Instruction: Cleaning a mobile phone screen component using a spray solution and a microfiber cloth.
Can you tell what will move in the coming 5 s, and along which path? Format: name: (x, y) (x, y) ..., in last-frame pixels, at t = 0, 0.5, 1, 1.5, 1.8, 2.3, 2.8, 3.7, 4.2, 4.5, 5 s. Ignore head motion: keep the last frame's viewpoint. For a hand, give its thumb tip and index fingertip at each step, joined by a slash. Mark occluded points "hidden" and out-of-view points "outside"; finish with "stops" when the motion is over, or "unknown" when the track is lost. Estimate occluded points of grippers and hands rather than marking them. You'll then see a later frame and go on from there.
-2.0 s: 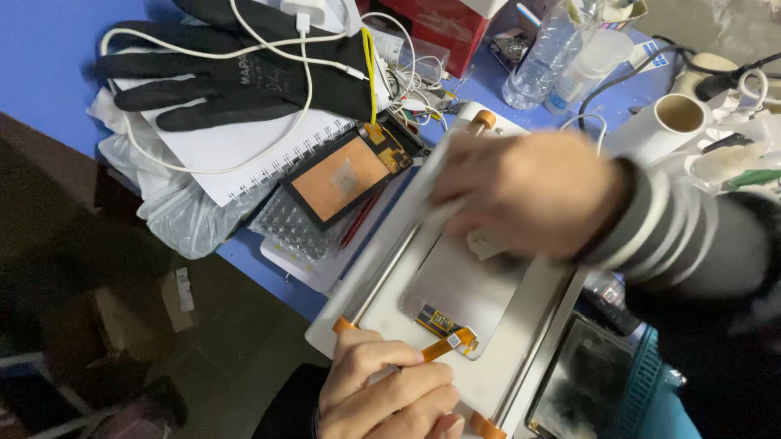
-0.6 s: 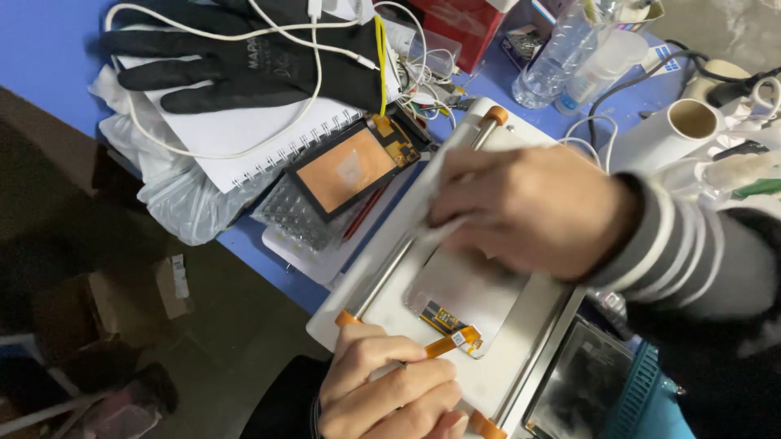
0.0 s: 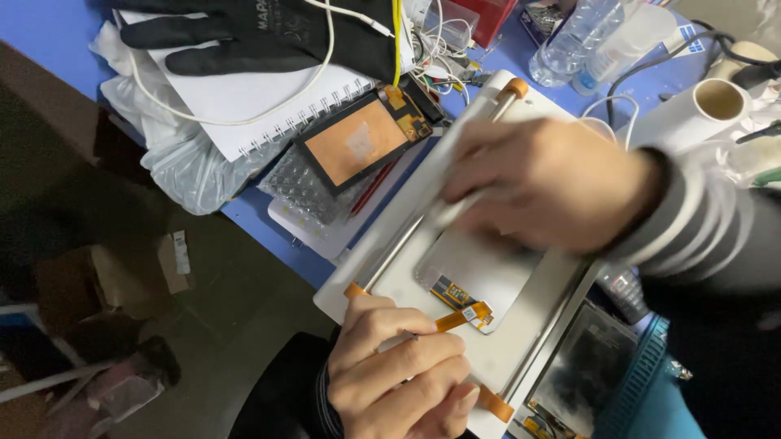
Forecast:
off-white microfiber cloth: (451, 210) (612, 77) (535, 156) (532, 152) (543, 154) (557, 184) (568, 168) (548, 236) (537, 278) (517, 287) (558, 366)
left hand: (480, 377)/(468, 372) (477, 378)/(473, 365) (530, 379)/(527, 340) (541, 406)/(519, 315) (551, 416)/(525, 321) (474, 321)/(507, 323) (488, 334)/(505, 327) (545, 412)/(510, 334) (515, 399)/(500, 324) outside/(475, 310) outside/(466, 325)
right hand: (471, 221)/(451, 207) (604, 100)/(624, 70) (567, 180)/(531, 167) (548, 182)/(519, 157) (566, 176)/(530, 163) (577, 200)/(560, 192) (595, 175)/(564, 176) (584, 225)/(558, 247) (555, 286)/(554, 261) (535, 286)/(535, 281) (591, 360)/(574, 378)

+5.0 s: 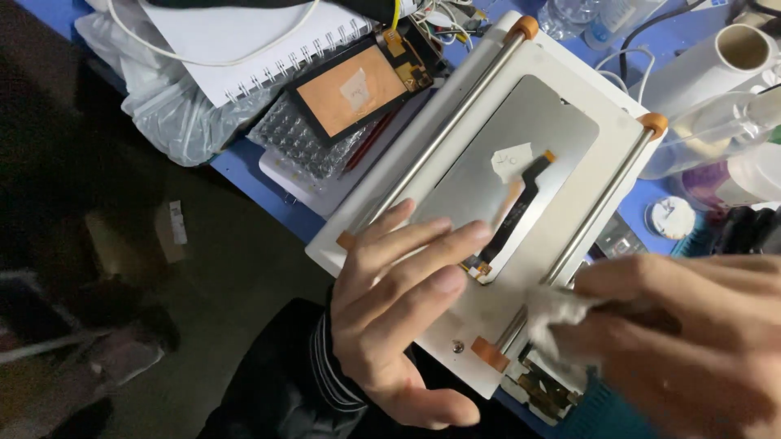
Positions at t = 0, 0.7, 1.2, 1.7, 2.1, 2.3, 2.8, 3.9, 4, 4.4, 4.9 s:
off-white microfiber cloth: (559, 323) (502, 282) (524, 280) (477, 270) (454, 247) (451, 250) (455, 244) (461, 268) (450, 264) (458, 260) (512, 325)
left hand: (468, 409)/(465, 272) (432, 333)/(411, 251) (421, 332)/(435, 255) (430, 318)/(433, 234) (437, 323)/(407, 229) (433, 323)/(407, 230) (445, 333)/(417, 240) (462, 284)/(445, 219) (469, 282)/(453, 207) (492, 296)/(461, 221) (480, 301)/(461, 216)
right hand: (594, 317)/(575, 335) (545, 306)/(510, 294) (539, 304)/(547, 297) (507, 303)/(511, 261) (481, 259)/(490, 240) (488, 264)/(490, 250) (477, 250)/(471, 258) (489, 290)/(496, 276) (488, 287)/(494, 273) (472, 273)/(484, 248) (538, 340)/(555, 313)

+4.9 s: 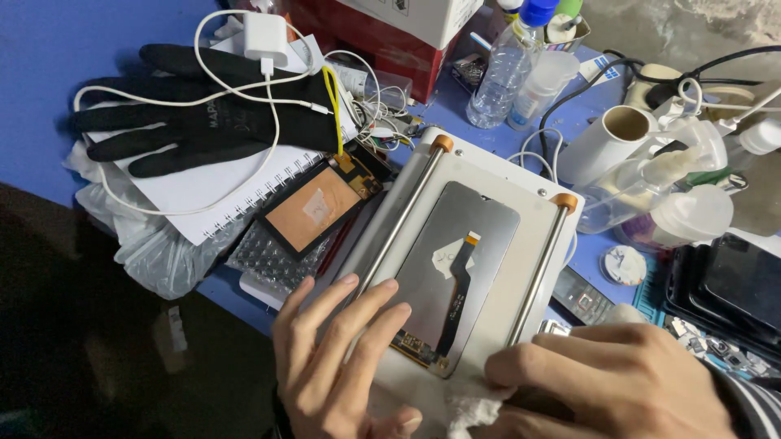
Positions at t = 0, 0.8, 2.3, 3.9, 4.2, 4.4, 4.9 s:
off-white microfiber cloth: (473, 409) outside (578, 343) (432, 354) (464, 365) (568, 383) (556, 374)
clear plastic spray bottle: (632, 185) (632, 185) (765, 395) (629, 194) (620, 196) stops
right hand: (498, 421)/(510, 390) outside outside (663, 171)/(698, 125) (662, 219)/outside (696, 332)/(707, 240) (652, 321)/(622, 336)

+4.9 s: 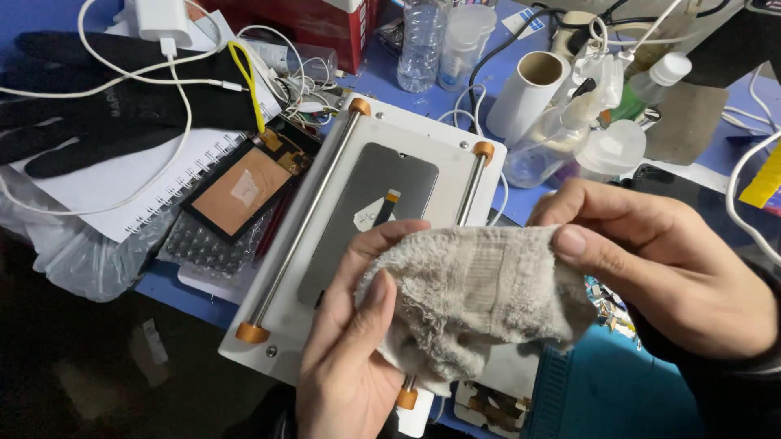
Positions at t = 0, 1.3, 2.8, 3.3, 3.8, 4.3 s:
off-white microfiber cloth: (476, 299) (532, 309) (484, 207) (432, 225) (425, 251) (419, 260)
left hand: (397, 283)/(430, 225) (508, 384)/(494, 333) (337, 352)/(355, 315) (339, 347)/(364, 303) (342, 349)/(363, 305) (341, 359)/(367, 294)
right hand: (564, 238)/(541, 258) (552, 297)/(584, 330) (472, 238)/(471, 218) (436, 240)/(431, 224) (435, 270)/(432, 258) (435, 268)/(426, 244)

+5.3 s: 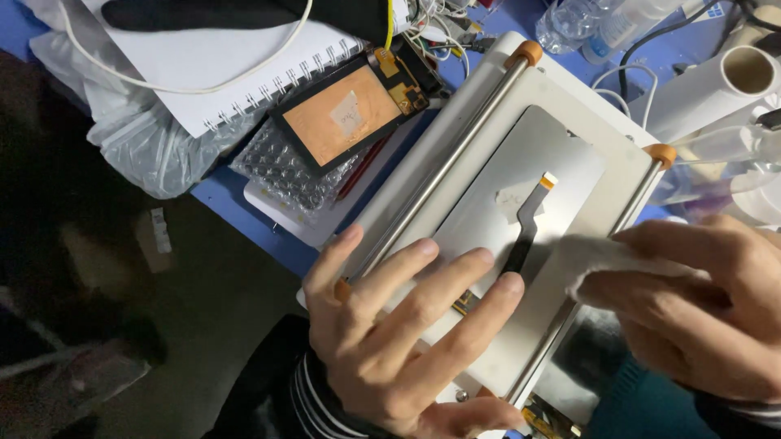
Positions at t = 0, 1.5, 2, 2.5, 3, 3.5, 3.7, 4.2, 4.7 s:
off-white microfiber cloth: (596, 260) (470, 286) (464, 289) (468, 300) (566, 334) (533, 326) (536, 326) (492, 281) (549, 213)
left hand: (508, 417)/(507, 287) (439, 306)/(446, 254) (438, 310)/(450, 263) (430, 315)/(451, 262) (430, 291)/(449, 263) (432, 289)/(449, 257) (432, 292)/(452, 252) (431, 292)/(445, 249) (437, 303)/(446, 252)
right hand: (585, 269)/(588, 281) (497, 307)/(499, 286) (491, 311)/(487, 299) (500, 321)/(505, 300) (582, 365)/(571, 349) (556, 352)/(551, 346) (561, 354)/(559, 348) (512, 293)/(527, 274) (531, 223)/(557, 206)

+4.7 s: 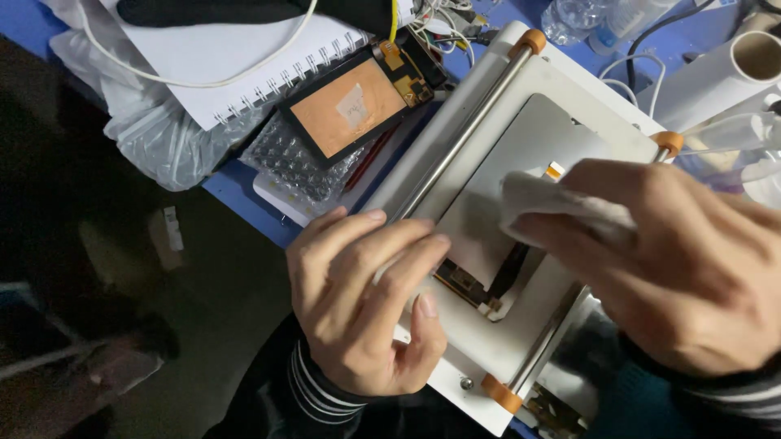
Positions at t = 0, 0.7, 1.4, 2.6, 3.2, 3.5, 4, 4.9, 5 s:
off-white microfiber cloth: (543, 201) (543, 184) (558, 98) (586, 116) (623, 139) (604, 137) (651, 109) (608, 120) (614, 122)
left hand: (432, 291)/(441, 241) (433, 297)/(446, 247) (450, 311)/(460, 243) (452, 306)/(461, 244) stops
right hand: (525, 212)/(551, 193) (564, 181)/(548, 173) (568, 123)/(545, 115) (608, 135)/(573, 122) (657, 154)/(610, 148) (644, 138)/(602, 146) (632, 137)/(624, 120) (599, 111)/(595, 103) (610, 111)/(609, 106)

